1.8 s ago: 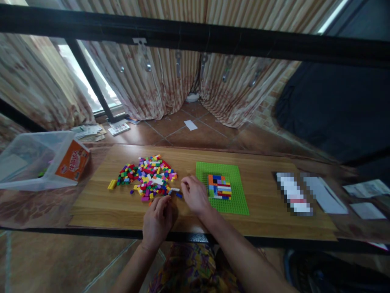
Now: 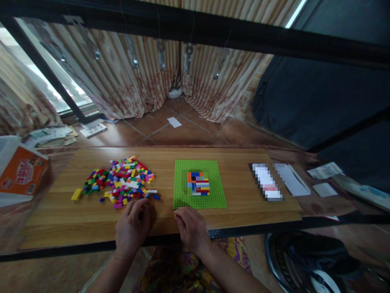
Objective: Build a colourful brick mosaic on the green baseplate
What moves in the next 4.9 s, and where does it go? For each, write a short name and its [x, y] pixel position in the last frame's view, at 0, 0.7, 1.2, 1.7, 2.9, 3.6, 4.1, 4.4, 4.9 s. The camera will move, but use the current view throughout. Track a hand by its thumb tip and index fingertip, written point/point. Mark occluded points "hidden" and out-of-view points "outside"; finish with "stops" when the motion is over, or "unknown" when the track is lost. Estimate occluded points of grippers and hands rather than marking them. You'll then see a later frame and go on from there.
small yellow brick: [174, 212] [174, 213] [187, 207] [194, 184] hidden hidden hidden hidden hidden
right hand: [177, 218]/[172, 216] [177, 218]/[172, 217] [190, 211]/[184, 209] [197, 184]/[196, 184] [199, 183]/[198, 180] [199, 184]/[198, 180] [198, 184]/[198, 180] [176, 189]/[169, 188] [148, 184]/[145, 188]

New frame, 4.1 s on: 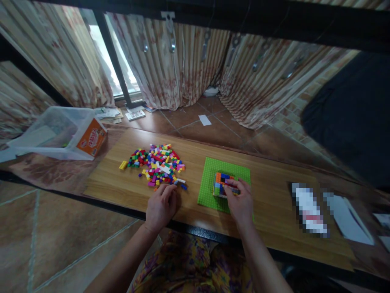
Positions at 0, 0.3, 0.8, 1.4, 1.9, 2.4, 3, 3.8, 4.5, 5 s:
small yellow brick: hidden [182, 168] [178, 169] [210, 192] [224, 187] stops
right hand: [228, 186]/[227, 182] [207, 184]/[200, 181] [179, 172]/[176, 174] [213, 194]/[210, 194] [226, 189]/[224, 188] [225, 188]/[221, 187] [225, 189]/[221, 188] [224, 188]/[224, 189] [226, 188]/[225, 188] [227, 184]/[227, 185]

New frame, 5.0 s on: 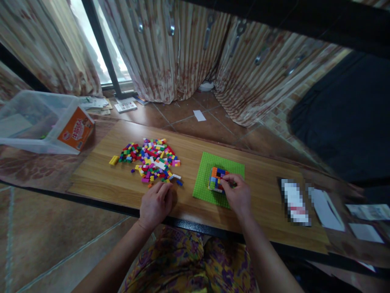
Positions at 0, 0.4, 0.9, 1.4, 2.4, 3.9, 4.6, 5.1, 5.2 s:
dark blue brick: [179, 182] [179, 182] [179, 182] [179, 182] [179, 182] [215, 184] stops
right hand: [223, 179]/[223, 180] [222, 180]/[222, 181] [222, 180]/[221, 183] [238, 186]/[236, 183] [193, 188]/[193, 179] [219, 184]/[216, 184] stops

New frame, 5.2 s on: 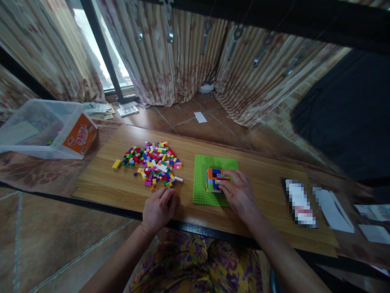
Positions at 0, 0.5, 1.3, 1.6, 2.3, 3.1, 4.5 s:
left hand: [175, 196]/[177, 194] [175, 196]/[176, 195] [215, 189]/[212, 176] [214, 189]/[213, 176] [215, 186]/[212, 175] [214, 184]/[213, 174] [213, 195]/[217, 183]
right hand: [220, 184]/[217, 186] [220, 185]/[216, 185] [222, 186]/[217, 184] [220, 187]/[214, 185] [236, 183]/[233, 182] [230, 186]/[225, 186] [221, 182]/[224, 183]

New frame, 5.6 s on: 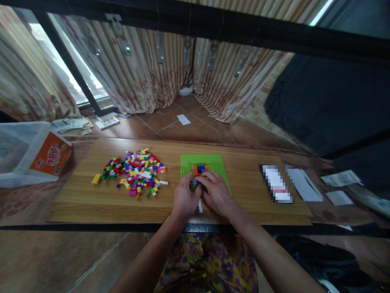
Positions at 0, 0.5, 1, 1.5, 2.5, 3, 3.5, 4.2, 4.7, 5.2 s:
dark blue brick: hidden [217, 191] [214, 196] hidden hidden [221, 200] [217, 199] [210, 200] hidden hidden
long white brick: [200, 206] [200, 206] [200, 206] [200, 206] [200, 206] [199, 203] [195, 199] [194, 199] [200, 196] [198, 188]
left hand: [197, 186]/[195, 172] [191, 189]/[190, 177] [196, 189]/[196, 176] [196, 190]/[195, 181] [193, 193]/[195, 190] [202, 211]/[197, 198] [195, 202]/[196, 200] [192, 195]/[190, 194] [197, 197]/[197, 195] [192, 192]/[193, 188]
right hand: [202, 189]/[192, 181] [214, 192]/[210, 188] [213, 198]/[209, 194] [206, 191]/[197, 179] [206, 196]/[197, 182] [218, 201]/[216, 197] [216, 201]/[213, 195] [211, 198]/[207, 197] [209, 197]/[207, 193] [206, 190]/[202, 191]

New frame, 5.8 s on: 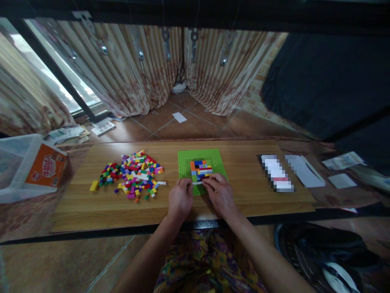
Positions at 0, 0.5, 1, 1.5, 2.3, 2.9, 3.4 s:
left hand: [190, 185]/[192, 185] [191, 183]/[193, 184] [192, 184]/[192, 185] [191, 183]/[192, 183] [198, 178]/[193, 167] [196, 179]/[195, 170] [186, 179]/[187, 183]

